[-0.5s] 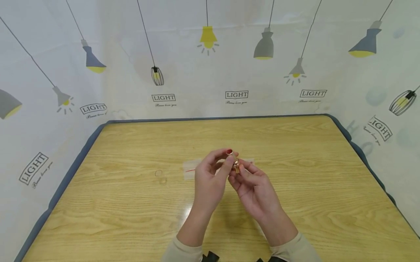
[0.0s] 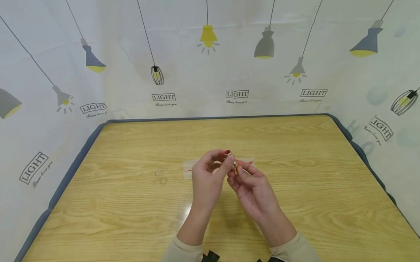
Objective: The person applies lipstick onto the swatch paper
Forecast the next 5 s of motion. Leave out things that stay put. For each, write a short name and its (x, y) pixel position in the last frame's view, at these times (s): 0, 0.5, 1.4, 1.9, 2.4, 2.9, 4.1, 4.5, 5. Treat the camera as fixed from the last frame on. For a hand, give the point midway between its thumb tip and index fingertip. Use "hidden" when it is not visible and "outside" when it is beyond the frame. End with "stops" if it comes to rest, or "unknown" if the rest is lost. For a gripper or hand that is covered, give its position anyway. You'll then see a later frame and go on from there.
red lipstick in a gold tube: (233, 163) (238, 160) (235, 157) (239, 155) (238, 157) (236, 159) (240, 162) (253, 155) (264, 158)
clear plastic lipstick cap: (161, 176) (161, 176) (157, 175) (168, 161) (189, 153) (205, 158) (230, 158) (251, 150) (265, 153)
left hand: (232, 154) (204, 149) (165, 169) (172, 157) (188, 152) (203, 156) (228, 155) (248, 143) (262, 148)
right hand: (235, 162) (241, 161) (241, 156) (245, 155) (246, 154) (245, 154) (245, 159) (254, 159) (262, 160)

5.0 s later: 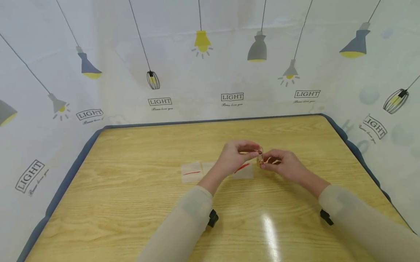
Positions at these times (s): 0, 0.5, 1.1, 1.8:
red lipstick in a gold tube: (261, 159) (262, 163) (265, 165) (270, 166)
clear plastic lipstick cap: (260, 154) (263, 159) (266, 160) (271, 161)
left hand: (258, 150) (261, 155) (264, 157) (268, 157)
right hand: (258, 161) (259, 167) (262, 168) (266, 169)

